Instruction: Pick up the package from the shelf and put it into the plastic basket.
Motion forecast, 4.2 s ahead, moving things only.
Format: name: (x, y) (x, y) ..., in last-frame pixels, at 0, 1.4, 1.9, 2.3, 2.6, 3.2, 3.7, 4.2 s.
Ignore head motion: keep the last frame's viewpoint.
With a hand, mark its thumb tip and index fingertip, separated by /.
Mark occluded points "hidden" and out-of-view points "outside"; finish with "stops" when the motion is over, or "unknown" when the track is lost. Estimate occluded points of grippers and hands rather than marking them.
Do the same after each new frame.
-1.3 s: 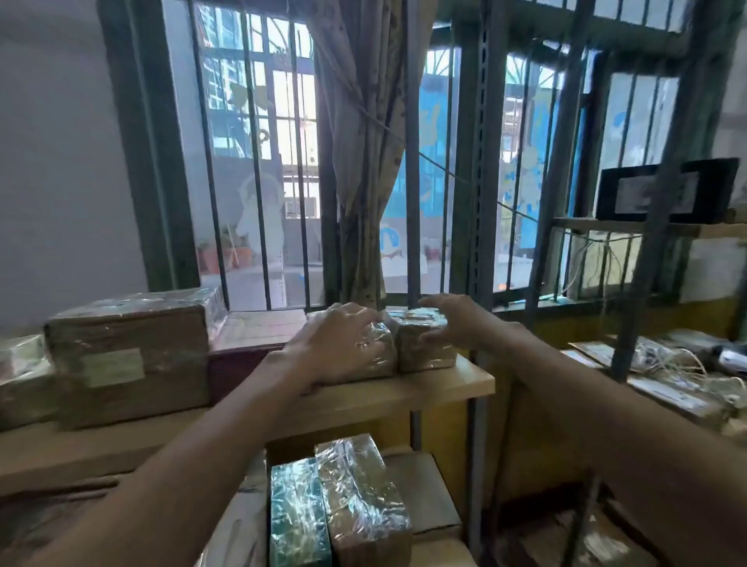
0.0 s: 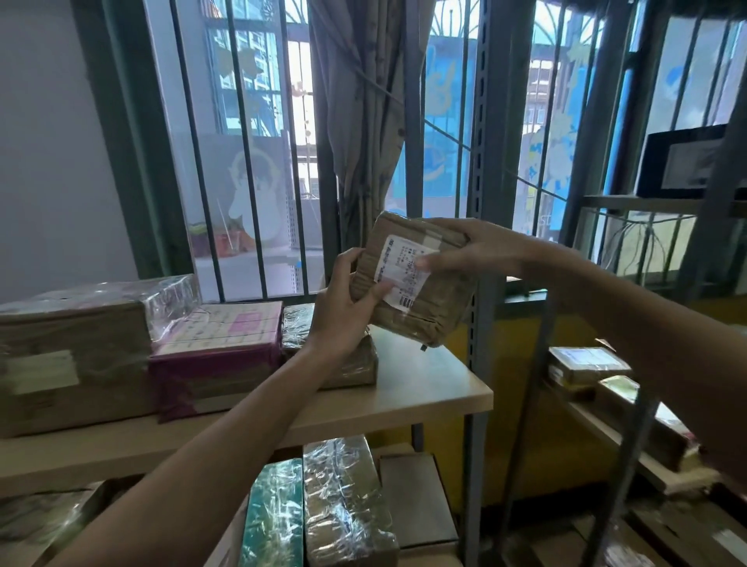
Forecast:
small taped brown parcel with white label: (414, 278) (427, 340) (412, 343) (425, 345) stops
flat taped parcel with pale label and red stamp: (333, 348) (333, 348) (333, 348) (333, 348) (314, 341) (322, 343) (323, 311) (329, 307)
left hand: (389, 280)/(369, 245) (434, 354)/(386, 319) (392, 375)/(388, 326) (324, 395)/(332, 372) (280, 407)/(288, 380) (310, 403)/(267, 322) (325, 329)/(295, 284) (330, 360)/(286, 311)
right hand: (410, 259)/(406, 245) (422, 295)/(421, 287) (410, 352)/(406, 307) (339, 368)/(334, 297) (320, 377)/(309, 314) (316, 323)/(318, 289) (374, 231)/(369, 213) (350, 276)/(388, 206)

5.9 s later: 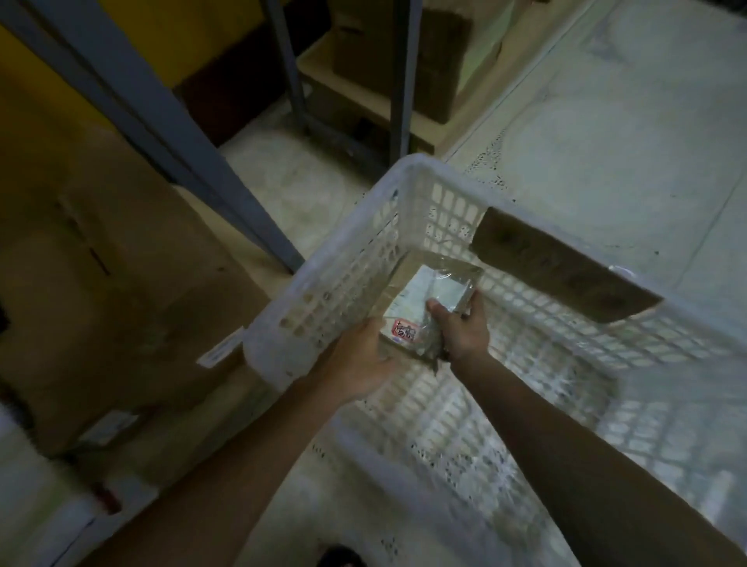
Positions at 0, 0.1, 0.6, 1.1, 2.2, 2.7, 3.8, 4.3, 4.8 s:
flat taped parcel with pale label and red stamp: (425, 306) (422, 297) (409, 285) stops
left hand: (401, 354)/(390, 313) (396, 348)/(379, 315) (393, 364)/(394, 327) (404, 310)/(376, 213) unknown
right hand: (429, 301)/(458, 286) (427, 292)/(457, 279) (418, 286)/(451, 273) outside unknown

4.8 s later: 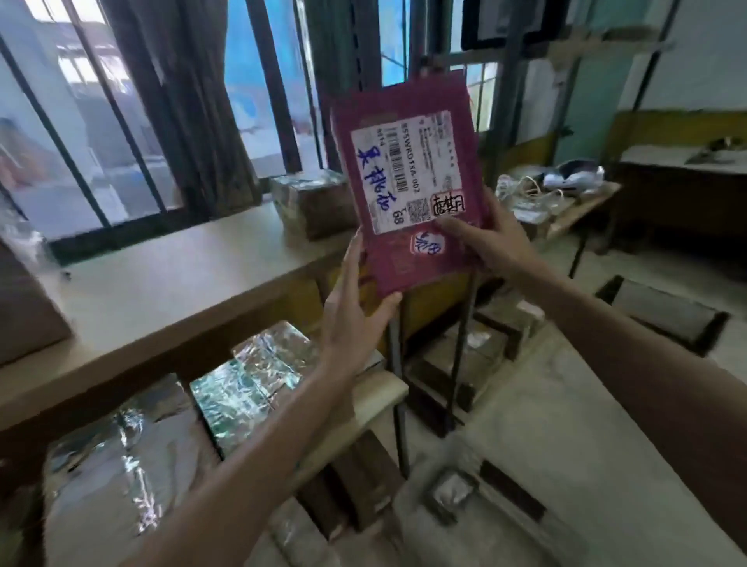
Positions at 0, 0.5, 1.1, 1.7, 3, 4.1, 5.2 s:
pink box: (409, 182) (554, 421) (474, 549) (442, 542) stops
large taped cardboard box: (26, 292) (26, 292) (26, 292) (26, 292) (26, 292) (5, 305) (34, 137)
left hand: (402, 290)/(358, 225) (495, 481)/(495, 464) outside/(449, 557) outside (439, 343)/(437, 317) outside outside
right hand: (432, 217)/(444, 182) (556, 435)/(569, 425) (483, 559)/(488, 547) (453, 549)/(472, 556) (447, 268)/(449, 239) outside outside

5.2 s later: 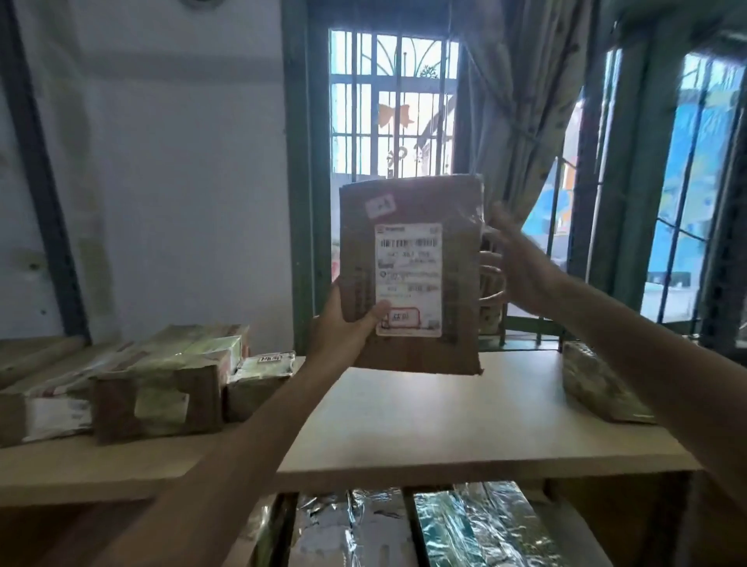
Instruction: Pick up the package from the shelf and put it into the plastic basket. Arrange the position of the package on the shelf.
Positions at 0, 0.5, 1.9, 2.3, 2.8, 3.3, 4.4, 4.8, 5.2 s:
large taped cardboard box: (412, 275) (411, 277) outside outside outside outside outside outside outside
left hand: (388, 298)/(357, 273) (391, 312)/(355, 282) outside outside outside outside outside outside outside
right hand: (482, 214)/(455, 229) (428, 268)/(440, 241) outside outside outside outside outside outside outside

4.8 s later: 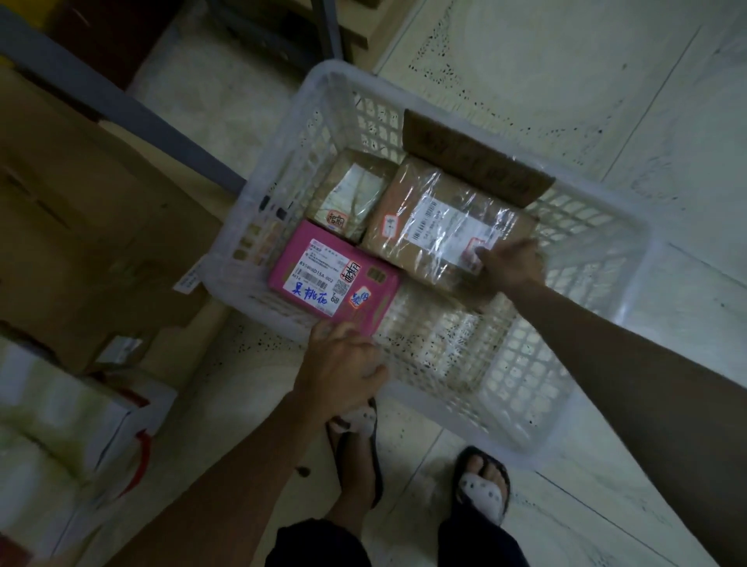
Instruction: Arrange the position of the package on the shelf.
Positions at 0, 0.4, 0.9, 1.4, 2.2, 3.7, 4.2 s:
left hand: (382, 365)/(373, 369) (68, 487)/(90, 316) unknown

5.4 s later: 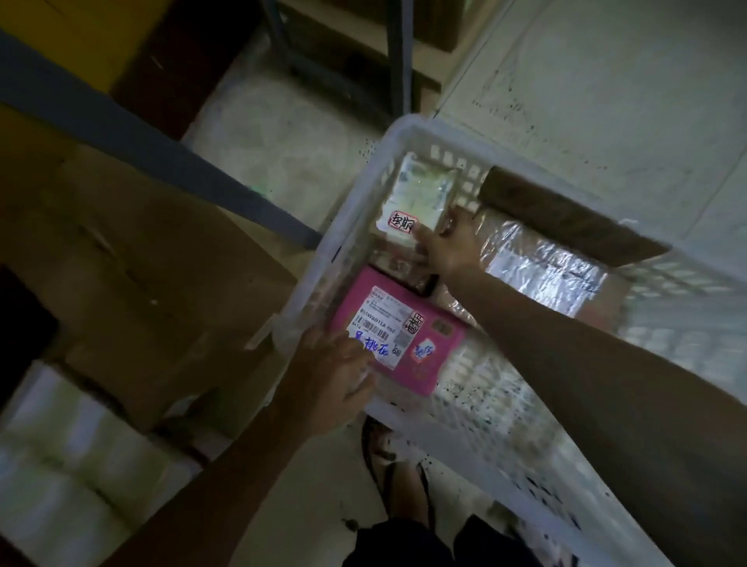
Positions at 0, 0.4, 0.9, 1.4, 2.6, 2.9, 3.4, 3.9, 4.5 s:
tiny taped parcel with red stamp: (417, 205) (403, 222) (425, 238) (425, 238) hidden hidden hidden hidden hidden
left hand: (371, 375)/(365, 371) (370, 384)/(366, 369) (346, 402)/(348, 366) unknown
right hand: (412, 228)/(441, 218) (403, 236)/(427, 238) (423, 245)/(443, 202) unknown

